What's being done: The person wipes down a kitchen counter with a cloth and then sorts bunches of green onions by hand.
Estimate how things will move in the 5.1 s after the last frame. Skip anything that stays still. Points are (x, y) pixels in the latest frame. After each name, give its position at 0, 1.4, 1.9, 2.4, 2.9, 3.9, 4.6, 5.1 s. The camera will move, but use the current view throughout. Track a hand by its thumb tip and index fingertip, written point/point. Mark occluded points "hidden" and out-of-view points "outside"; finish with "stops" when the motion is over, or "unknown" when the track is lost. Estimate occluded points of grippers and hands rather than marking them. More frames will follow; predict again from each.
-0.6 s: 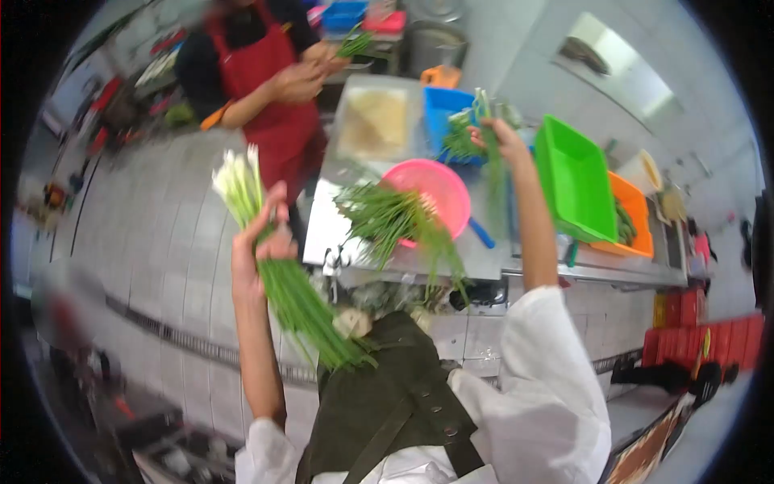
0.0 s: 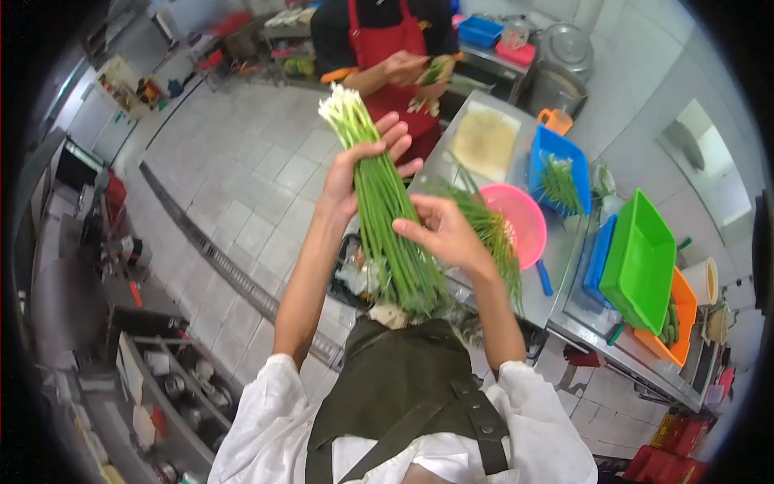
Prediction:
large bunch of green onions: (382, 200) (420, 217) (433, 218) (460, 211) (451, 208) (397, 208) (376, 224) (372, 226)
small bunch of green onions: hidden hidden (473, 232) (507, 236) (514, 240) hidden hidden hidden
left hand: (380, 143)/(393, 114) (435, 159)/(456, 139) (461, 167)/(471, 170) (496, 177)/(500, 175) (496, 179)/(496, 175) (428, 178)/(430, 177) (402, 197)/(405, 191) (403, 209)/(404, 205)
right hand: (397, 223)/(388, 207) (451, 182)/(430, 190) (470, 191)/(450, 201) (511, 203)/(486, 207) (524, 200)/(497, 202) (462, 245)/(460, 213) (452, 244)/(449, 237) (424, 241)/(424, 242)

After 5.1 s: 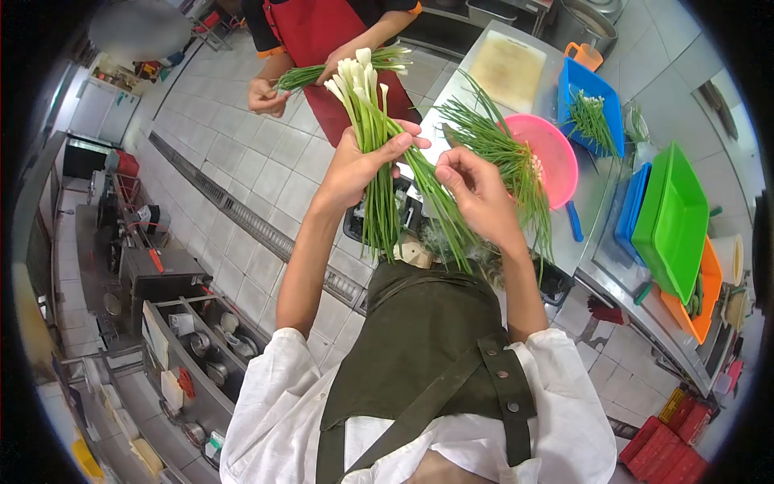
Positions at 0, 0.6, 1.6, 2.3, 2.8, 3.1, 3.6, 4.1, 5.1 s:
large bunch of green onions: (376, 155) (371, 173) (378, 180) (391, 183) (393, 189) (392, 192) (385, 191) (391, 191) (354, 196)
left hand: (411, 133)/(414, 130) (396, 148)/(404, 135) (398, 162)/(409, 133) (409, 175)/(422, 138) (408, 178)/(418, 138) (405, 184)/(420, 141) (399, 188)/(419, 142) (406, 164)/(411, 149) (379, 172)/(377, 161)
right hand: (439, 171)/(438, 172) (428, 187)/(431, 180) (429, 192)/(430, 165) (435, 181)/(435, 168) (428, 199)/(429, 184) (430, 198)/(427, 188) (420, 205)/(420, 190) (421, 191)/(423, 189) (385, 166)/(378, 163)

